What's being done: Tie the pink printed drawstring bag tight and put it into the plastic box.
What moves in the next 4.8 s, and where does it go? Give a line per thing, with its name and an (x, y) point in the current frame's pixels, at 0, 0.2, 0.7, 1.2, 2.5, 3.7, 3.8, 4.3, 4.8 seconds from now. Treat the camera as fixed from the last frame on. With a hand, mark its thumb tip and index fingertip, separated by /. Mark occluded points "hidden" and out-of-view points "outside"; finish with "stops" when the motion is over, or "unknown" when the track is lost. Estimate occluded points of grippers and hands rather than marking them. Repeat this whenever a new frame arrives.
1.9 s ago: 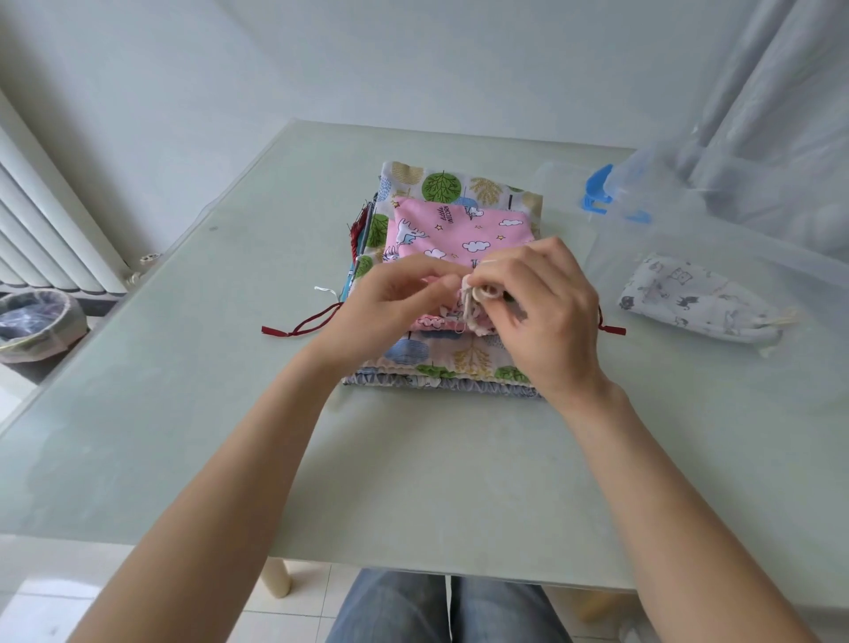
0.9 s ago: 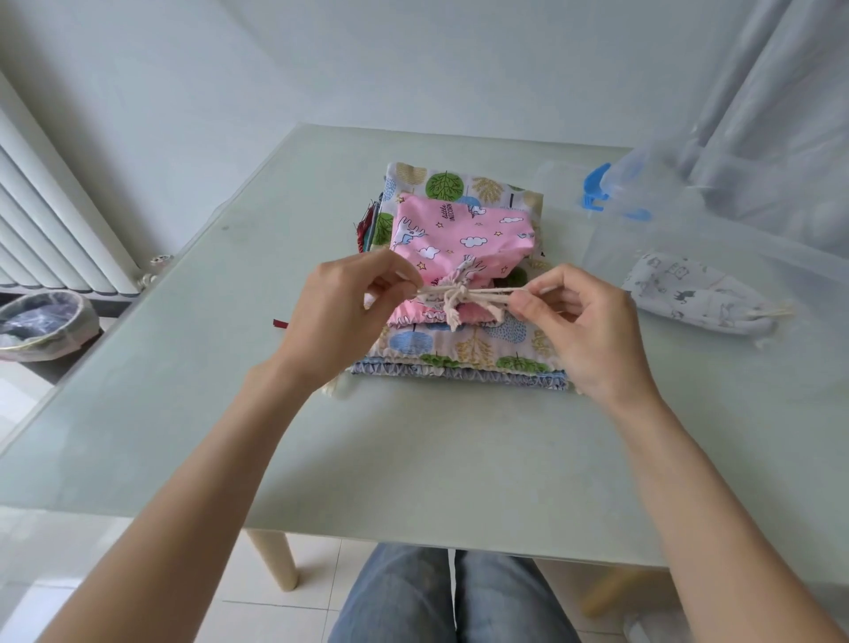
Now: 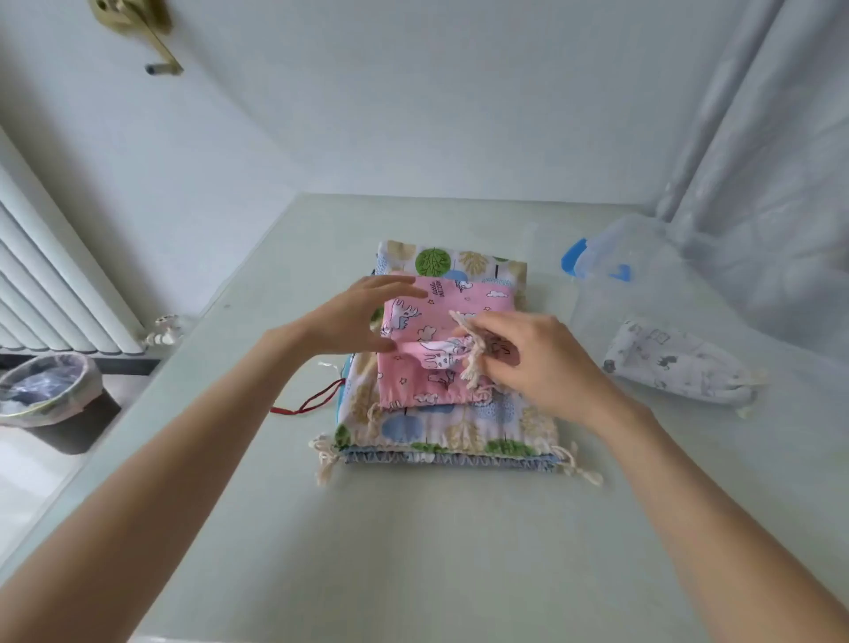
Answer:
large pink unicorn drawstring bag: (444, 322) (456, 314) (545, 181) (731, 209) (695, 354) stops
small pink unicorn drawstring bag: (424, 383) (424, 383) (424, 383) (424, 383) (431, 347) (429, 328) (433, 330) (432, 332) (442, 339)
left hand: (394, 345)/(426, 293) (420, 323)/(424, 311) (522, 102)/(513, 118) (716, 145)/(715, 148) (386, 396)/(402, 359) (344, 325)/(366, 336) (363, 314)/(387, 327) (359, 304)/(354, 325) (394, 332)/(418, 326)
right hand: (474, 357)/(457, 333) (515, 308)/(505, 271) (703, 74)/(715, 67) outside (506, 386)/(480, 371) (537, 342)/(536, 353) (519, 337)/(515, 345) (528, 324)/(533, 330) (511, 342)/(519, 324)

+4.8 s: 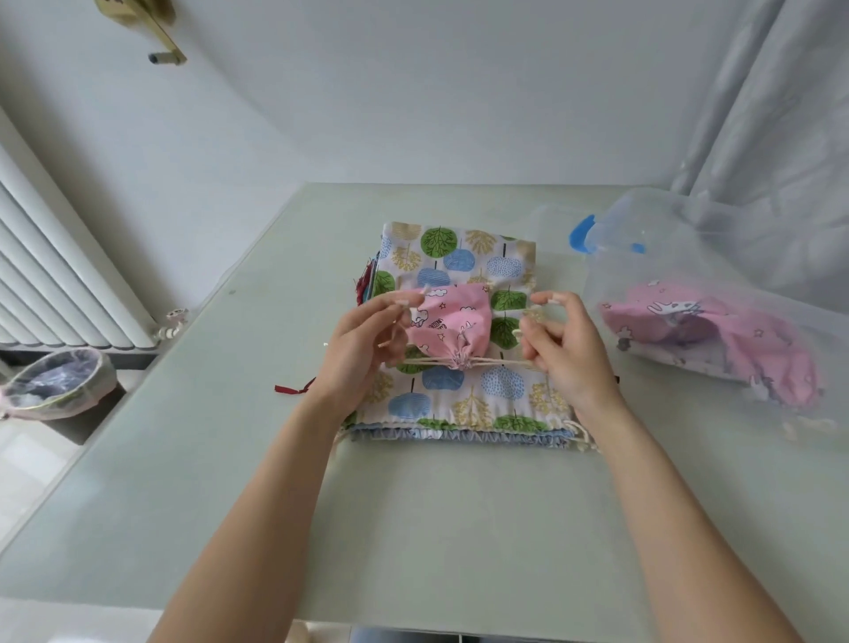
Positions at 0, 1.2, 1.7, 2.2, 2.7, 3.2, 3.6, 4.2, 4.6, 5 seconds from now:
small pink unicorn drawstring bag: (450, 322) (440, 312) (455, 309) (444, 315) (448, 319) (442, 317) (438, 324) (436, 325) (432, 329) (444, 327)
left hand: (399, 310)/(424, 302) (460, 324)/(474, 310) (456, 317)/(467, 314) (454, 353)/(469, 350) (410, 302)/(418, 307) (384, 297)/(386, 308) (380, 329)/(394, 325) (423, 359)/(424, 360) (456, 376)/(458, 378) (449, 362)/(459, 362)
right hand: (520, 319)/(529, 300) (471, 330)/(474, 341) (484, 336)/(475, 343) (462, 358)/(466, 350) (503, 318)/(506, 305) (516, 315)/(520, 325) (520, 394)/(497, 351) (487, 348)/(497, 368) (496, 317)/(486, 326) (476, 336)/(462, 332)

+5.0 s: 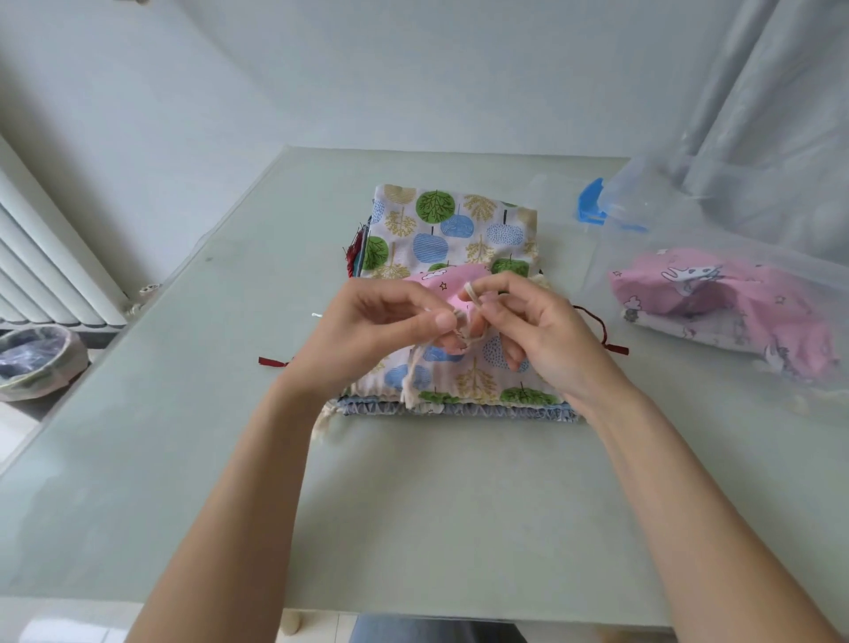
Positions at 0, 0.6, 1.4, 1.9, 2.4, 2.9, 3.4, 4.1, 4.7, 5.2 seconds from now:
small pink unicorn drawstring bag: (448, 286) (451, 286) (455, 294) (465, 283) (466, 285) (468, 286) (453, 347) (458, 337) (451, 322) (456, 325)
left hand: (454, 324)/(465, 325) (459, 345)/(469, 309) (463, 320)/(460, 314) (475, 335)/(456, 294) (472, 315)/(462, 303) (469, 317)/(462, 298) (458, 329)/(472, 318) (470, 305)/(479, 311) (435, 285)/(430, 289) (449, 286)/(451, 273)
right hand: (480, 300)/(465, 295) (463, 326)/(455, 325) (470, 314)/(474, 335) (472, 303)/(465, 312) (473, 315)/(474, 304) (483, 305)/(472, 305) (471, 320)/(468, 310) (489, 297)/(496, 300) (506, 291)/(518, 296) (530, 340)/(520, 308)

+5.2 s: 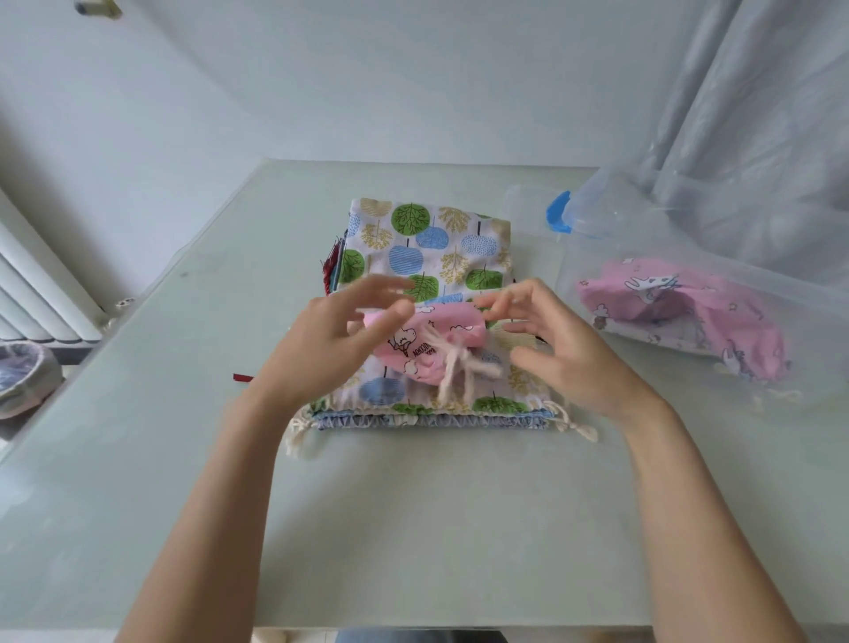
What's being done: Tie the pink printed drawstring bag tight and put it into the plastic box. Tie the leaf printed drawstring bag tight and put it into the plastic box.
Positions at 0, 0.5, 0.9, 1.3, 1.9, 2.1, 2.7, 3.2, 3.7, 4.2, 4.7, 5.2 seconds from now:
small pink unicorn drawstring bag: (427, 339) (438, 330) (572, 169) (694, 229) (671, 254) stops
leaf printed drawstring bag: (430, 285) (430, 285) (430, 285) (430, 285) (430, 285) (430, 285) (419, 320) (415, 325) (422, 318) (422, 291) (424, 301) (427, 297)
left hand: (418, 303)/(422, 288) (426, 313)/(406, 317) (548, 148)/(538, 136) (663, 185)/(649, 177) (495, 339)/(497, 328) (459, 418)/(455, 385) (381, 407)/(379, 381) (302, 419)/(298, 416) (260, 399)/(262, 400) (245, 328)/(282, 339) (228, 313)/(238, 343) (289, 342)/(266, 364)
right hand: (499, 352)/(489, 322) (470, 327)/(482, 322) (690, 150)/(676, 115) (792, 219)/(747, 211) (525, 335)/(516, 333) (502, 433)/(507, 385) (544, 411)/(542, 399) (551, 407)/(546, 379) (583, 370)/(577, 370) (616, 285)/(600, 313) (645, 295)/(639, 333) (566, 328)/(583, 357)

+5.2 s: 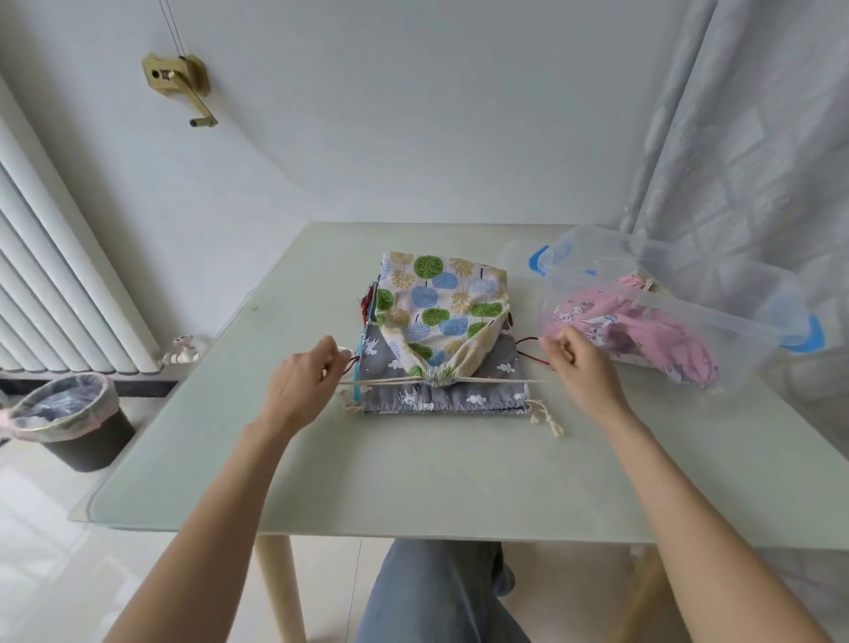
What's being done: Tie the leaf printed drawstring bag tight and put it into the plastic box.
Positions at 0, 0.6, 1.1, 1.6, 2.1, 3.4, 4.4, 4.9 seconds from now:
leaf printed drawstring bag: (440, 314) (442, 310) (438, 311) (449, 289) (441, 302) (438, 299) (440, 308) (441, 311)
left hand: (344, 350)/(327, 366) (400, 374)/(398, 381) (372, 343)/(374, 345) (437, 273)/(431, 274) (442, 306)/(440, 307) (441, 328)/(437, 318) (357, 298)/(361, 306) (370, 365)/(370, 363)
right hand: (540, 340)/(553, 361) (481, 370)/(484, 374) (484, 316)/(470, 310) (410, 306)/(403, 303) (455, 310)/(456, 302) (438, 314)/(439, 305) (496, 322)/(494, 326) (540, 370)/(534, 361)

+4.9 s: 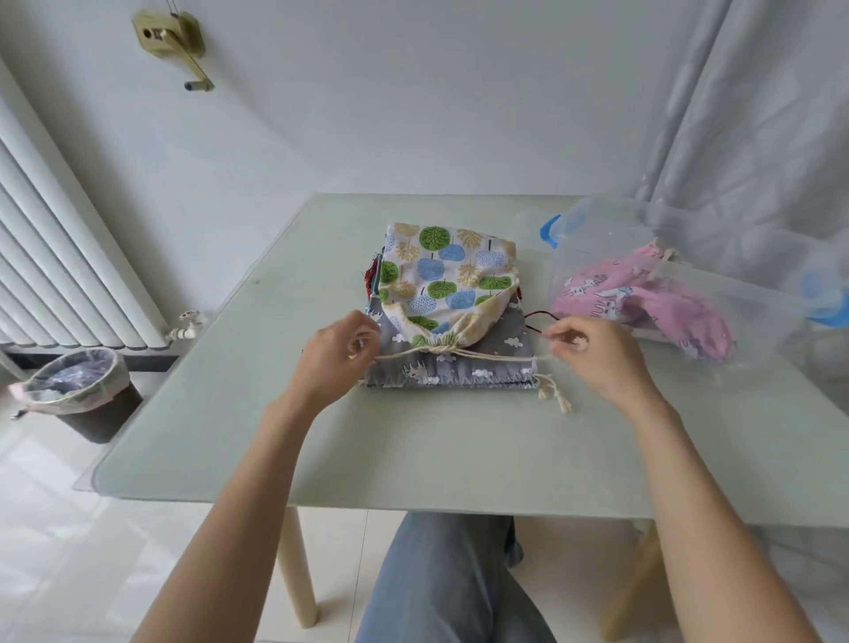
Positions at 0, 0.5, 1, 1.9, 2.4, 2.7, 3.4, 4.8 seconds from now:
leaf printed drawstring bag: (447, 284) (446, 283) (443, 279) (439, 272) (449, 272) stops
left hand: (374, 339)/(374, 337) (418, 349)/(409, 349) (420, 335)/(419, 339) (396, 333)/(408, 339) (435, 323)/(456, 297) (449, 315)/(457, 292) (441, 288)/(436, 279) (453, 308)/(456, 308)
right hand: (550, 345)/(544, 335) (472, 348)/(476, 357) (464, 354)/(463, 366) (429, 310)/(410, 308) (446, 310)/(441, 316) (455, 300)/(450, 306) (452, 299)/(451, 313) (454, 308)/(455, 308)

